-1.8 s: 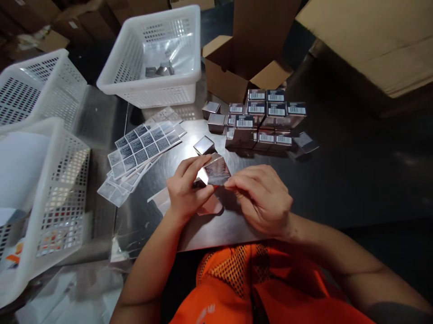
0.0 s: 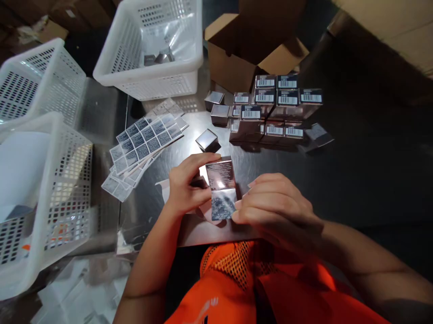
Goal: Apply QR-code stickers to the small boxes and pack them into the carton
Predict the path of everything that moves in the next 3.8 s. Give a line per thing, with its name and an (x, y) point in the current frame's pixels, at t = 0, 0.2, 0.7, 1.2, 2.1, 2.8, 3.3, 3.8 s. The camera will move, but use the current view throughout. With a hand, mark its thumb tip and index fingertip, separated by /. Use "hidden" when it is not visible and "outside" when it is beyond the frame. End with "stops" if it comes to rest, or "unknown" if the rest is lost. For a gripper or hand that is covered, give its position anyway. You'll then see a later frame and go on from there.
small shiny metallic box: (219, 175) (221, 176) (220, 171) (230, 178) (230, 178) (231, 176) (211, 157) (202, 151)
square QR-code sticker: (223, 204) (224, 208) (276, 163) (242, 183) (241, 182) (239, 179) (219, 154) (205, 145)
flat glossy pink packaging piece: (210, 215) (210, 215) (210, 215) (210, 215) (210, 215) (210, 215) (210, 215) (214, 200)
left hand: (229, 185)/(221, 159) (231, 189)/(222, 160) (227, 188)/(210, 156) (237, 196)/(216, 166) (234, 195)/(217, 166) (237, 196)/(215, 166) (226, 171)/(197, 152) (213, 158)/(187, 150)
right hand: (246, 209)/(236, 216) (249, 215)/(237, 219) (283, 171)/(287, 169) (241, 178)/(246, 169) (240, 176)/(245, 168) (236, 177)/(241, 168) (233, 171)/(255, 156) (219, 185)/(209, 175)

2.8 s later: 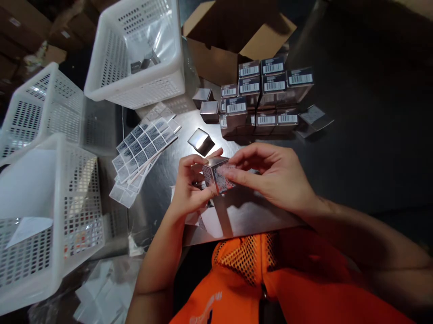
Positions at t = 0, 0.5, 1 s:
small shiny metallic box: (219, 175) (201, 157) (189, 153)
square QR-code sticker: (225, 177) (208, 153) (191, 146)
flat glossy pink packaging piece: (214, 220) (214, 220) (211, 196)
left hand: (229, 194)/(204, 166) (216, 169)/(186, 154) (198, 159)/(177, 154)
right hand: (220, 176)/(227, 166) (220, 170)/(240, 152) (213, 184)/(202, 175)

